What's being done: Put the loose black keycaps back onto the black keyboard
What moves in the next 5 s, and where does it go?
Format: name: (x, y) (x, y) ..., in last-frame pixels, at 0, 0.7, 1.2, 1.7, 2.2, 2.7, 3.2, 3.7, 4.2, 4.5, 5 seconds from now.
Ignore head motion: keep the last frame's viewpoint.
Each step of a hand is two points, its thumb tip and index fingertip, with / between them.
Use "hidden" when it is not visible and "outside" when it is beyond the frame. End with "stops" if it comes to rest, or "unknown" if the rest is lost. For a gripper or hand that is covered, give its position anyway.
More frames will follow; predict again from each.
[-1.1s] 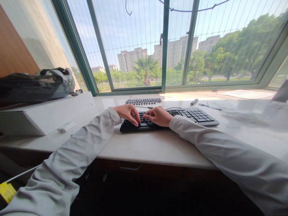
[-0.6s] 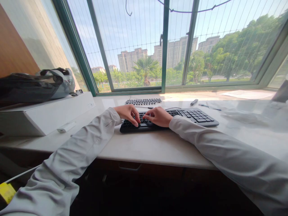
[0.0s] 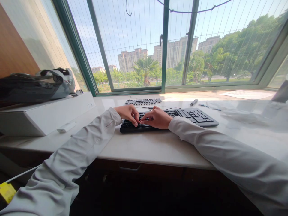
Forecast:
left hand: (137, 126)/(138, 123) (137, 127)/(137, 124) (137, 126)/(138, 124) (138, 126)/(136, 120) (138, 126)/(135, 120) (138, 127)/(135, 121) (139, 111)/(133, 109) (128, 104)/(125, 103) (128, 104)/(128, 104) (133, 105)/(130, 107) (134, 101)/(131, 103)
right hand: (142, 123)/(142, 123) (139, 125)/(139, 124) (139, 125)/(139, 124) (138, 125)/(139, 125) (138, 125)/(142, 129) (138, 126)/(144, 129) (138, 126)/(139, 128) (138, 126)/(138, 127) (140, 121)/(144, 122) stops

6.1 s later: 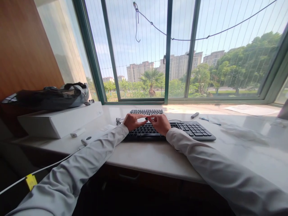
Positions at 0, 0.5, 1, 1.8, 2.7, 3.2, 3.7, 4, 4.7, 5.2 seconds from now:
black keycap: (147, 119) (145, 119) (137, 131) (137, 134) (136, 134) (135, 135) hidden hidden hidden hidden
left hand: (147, 121)/(148, 117) (146, 121)/(147, 117) (135, 133)/(138, 129) (135, 135)/(138, 133) (135, 135)/(134, 131) (135, 135)/(134, 131) (128, 115)/(126, 116) (126, 119)/(125, 119) (126, 116)/(128, 116) (135, 114)/(131, 115)
right hand: (149, 118)/(148, 118) (149, 119)/(147, 119) (147, 123)/(146, 123) (146, 125)/(144, 125) (140, 136)/(137, 137) (139, 136)/(141, 138) (137, 136)/(136, 138) (140, 135)/(139, 137) (137, 137)/(142, 136) (139, 132)/(143, 134)

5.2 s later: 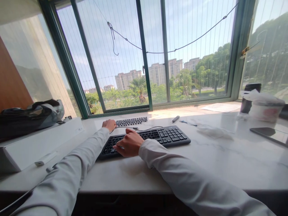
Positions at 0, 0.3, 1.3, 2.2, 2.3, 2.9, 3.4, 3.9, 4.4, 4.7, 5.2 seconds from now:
black keycap: hidden hidden (112, 144) (110, 151) stops
left hand: (118, 126)/(114, 127) (117, 127)/(115, 127) (111, 145)/(113, 141) (110, 153)/(108, 150) (110, 153)/(108, 150) (110, 152)/(108, 151) (109, 153)/(108, 152) (109, 153)/(109, 152) (109, 153)/(110, 152) stops
right hand: (114, 148)/(121, 148) (115, 147)/(122, 148) (117, 143)/(124, 146) (116, 146)/(124, 148) (116, 146)/(124, 148) (115, 147)/(124, 148) (115, 152)/(111, 149) stops

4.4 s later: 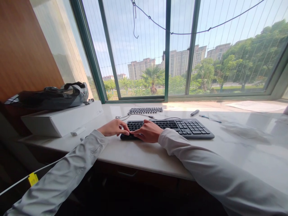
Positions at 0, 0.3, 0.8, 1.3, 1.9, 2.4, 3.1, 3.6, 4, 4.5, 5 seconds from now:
black keycap: hidden hidden hidden hidden hidden hidden hidden hidden hidden (125, 110) (126, 119)
left hand: (130, 134)/(129, 134) (129, 135)/(129, 133) (130, 134)/(130, 132) (131, 135)/(129, 134) (131, 134)/(129, 134) (130, 135)/(129, 134) (124, 116)/(121, 116) (132, 112)/(125, 110) (130, 114)/(125, 110) (125, 112)/(125, 110) (127, 121)/(126, 119)
right hand: (135, 135)/(130, 133) (135, 135)/(129, 133) (135, 134)/(130, 132) (135, 135)/(132, 136) (135, 135)/(135, 137) (135, 135)/(133, 136) (131, 137)/(130, 135) (134, 132)/(132, 131) (135, 131)/(138, 132) stops

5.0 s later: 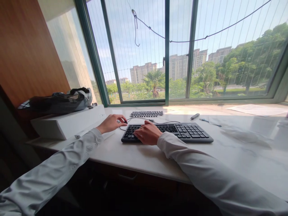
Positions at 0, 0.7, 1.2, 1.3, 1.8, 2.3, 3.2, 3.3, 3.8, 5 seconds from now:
black keycap: (126, 123) (125, 135) stops
left hand: (128, 125)/(127, 122) (126, 136)/(127, 136) (127, 136)/(126, 137) (127, 136)/(126, 136) (126, 136)/(124, 136) (127, 136)/(124, 137) (127, 136)/(124, 137) (127, 136)/(122, 135) (128, 136)/(121, 131) (128, 137)/(121, 131)
right hand: (136, 134)/(140, 137) (137, 135)/(139, 138) (136, 135)/(139, 137) (136, 135)/(139, 137) (137, 135)/(139, 138) (137, 135)/(139, 137) (136, 135)/(137, 137) (135, 136)/(135, 137) (131, 139)/(129, 139) (133, 138)/(133, 138)

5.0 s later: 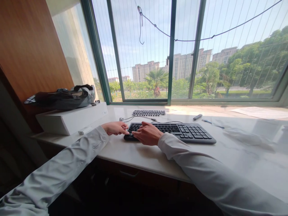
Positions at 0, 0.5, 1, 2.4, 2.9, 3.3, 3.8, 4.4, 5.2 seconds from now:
black keycap: hidden hidden hidden hidden hidden (133, 111) (135, 127) (133, 132) (133, 132)
left hand: (131, 135)/(124, 129) (133, 111)/(131, 109) (129, 116)/(129, 114) (131, 116)/(133, 114) (134, 115)/(135, 114) (135, 111)/(133, 110) (134, 128)/(136, 127) (131, 132)/(133, 130) (131, 133)/(134, 131)
right hand: (136, 136)/(136, 136) (136, 136)/(140, 137) (136, 135)/(142, 137) (155, 116)/(161, 123) (154, 118)/(159, 123) (154, 118)/(159, 123) (150, 120)/(157, 125) (137, 132)/(137, 132) (137, 133)/(137, 133)

